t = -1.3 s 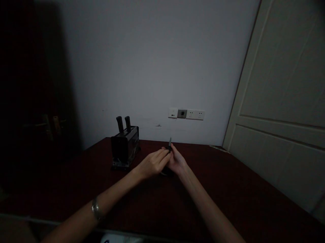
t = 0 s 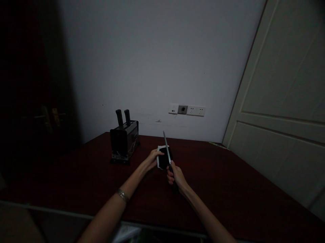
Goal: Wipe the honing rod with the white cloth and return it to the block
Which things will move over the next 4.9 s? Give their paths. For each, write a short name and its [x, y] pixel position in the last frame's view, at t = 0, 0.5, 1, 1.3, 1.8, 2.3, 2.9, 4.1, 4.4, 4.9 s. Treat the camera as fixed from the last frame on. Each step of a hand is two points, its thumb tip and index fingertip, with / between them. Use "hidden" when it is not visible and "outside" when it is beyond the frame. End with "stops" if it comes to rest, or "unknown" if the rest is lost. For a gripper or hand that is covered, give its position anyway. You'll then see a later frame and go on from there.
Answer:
white and black cloth: [163, 157] [167, 161] [168, 157] [168, 151] [161, 137] [159, 141] [169, 157] [168, 162] [169, 163] [165, 150]
left hand: [165, 151]/[166, 152] [171, 163]/[170, 162] [172, 155]/[170, 159] [172, 148]/[169, 151] [162, 131]/[162, 133] [162, 137]/[161, 138] [170, 159]/[170, 159] [171, 164]/[172, 162] [174, 162]/[172, 161] [170, 148]/[168, 147]

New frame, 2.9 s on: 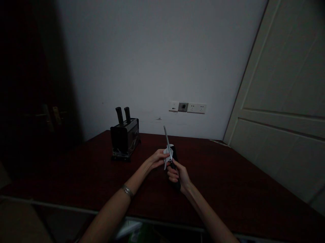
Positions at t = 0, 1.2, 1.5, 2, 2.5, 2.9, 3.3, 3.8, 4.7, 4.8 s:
white and black cloth: [169, 155] [169, 159] [170, 160] [166, 147] [161, 128] [158, 132] [160, 148] [167, 159] [174, 152] [171, 147]
left hand: [170, 156]/[170, 156] [171, 161]/[172, 158] [174, 159]/[173, 158] [170, 145]/[168, 144] [161, 124]/[161, 125] [155, 126]/[156, 127] [160, 144]/[160, 144] [167, 158]/[168, 156] [177, 148]/[176, 149] [174, 142]/[173, 144]
right hand: [172, 158]/[169, 165] [171, 160]/[171, 170] [173, 159]/[171, 170] [171, 159]/[170, 170] [172, 158]/[171, 169] [180, 156]/[171, 165] [173, 157]/[173, 164] [173, 159]/[175, 165] [178, 158]/[178, 165] [177, 159]/[178, 165]

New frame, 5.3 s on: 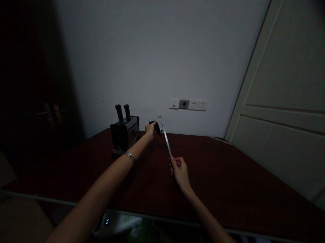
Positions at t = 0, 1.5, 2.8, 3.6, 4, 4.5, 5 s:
steel honing rod with black handle: [170, 151] hidden [172, 149] [168, 132] [169, 134] [175, 135] [172, 135]
white and black cloth: hidden [174, 152] [158, 127] [169, 140] [169, 139] [175, 146] [174, 146]

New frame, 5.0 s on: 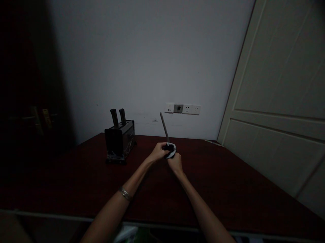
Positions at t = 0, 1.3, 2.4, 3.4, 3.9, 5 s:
white and black cloth: [170, 150] [166, 144] [167, 147] stops
left hand: [170, 152]/[173, 148] [170, 145]/[167, 147] [169, 146]/[169, 148] stops
right hand: [167, 156]/[166, 157] [169, 150]/[167, 156] stops

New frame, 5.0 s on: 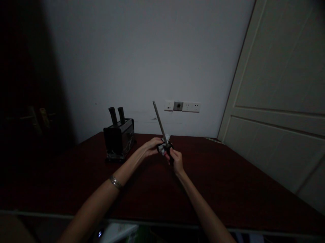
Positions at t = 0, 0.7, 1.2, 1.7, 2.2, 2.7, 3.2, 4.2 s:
white and black cloth: [165, 145] [167, 144] [165, 143] [166, 143] [160, 136] [167, 142] [167, 144] [165, 143]
left hand: [167, 144]/[168, 144] [168, 144]/[170, 144] [166, 144]/[168, 143] [166, 145]/[169, 141] [163, 134]/[164, 135] [170, 144]/[171, 142] [169, 145]/[172, 141] [165, 142]/[167, 138]

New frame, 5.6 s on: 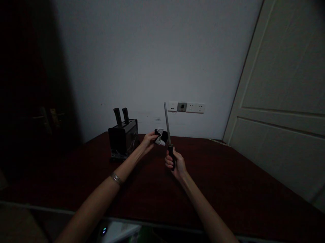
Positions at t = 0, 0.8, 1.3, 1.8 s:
steel honing rod with black handle: [169, 137] [167, 134] [165, 121] [154, 125]
white and black cloth: [161, 137] [160, 162] stops
left hand: [161, 139]/[163, 135] [154, 143]/[159, 140] [158, 143]/[170, 132] [152, 129]/[159, 122]
right hand: [172, 148]/[168, 153] [169, 141]/[166, 146] [165, 120]/[163, 123] [153, 118]/[146, 123]

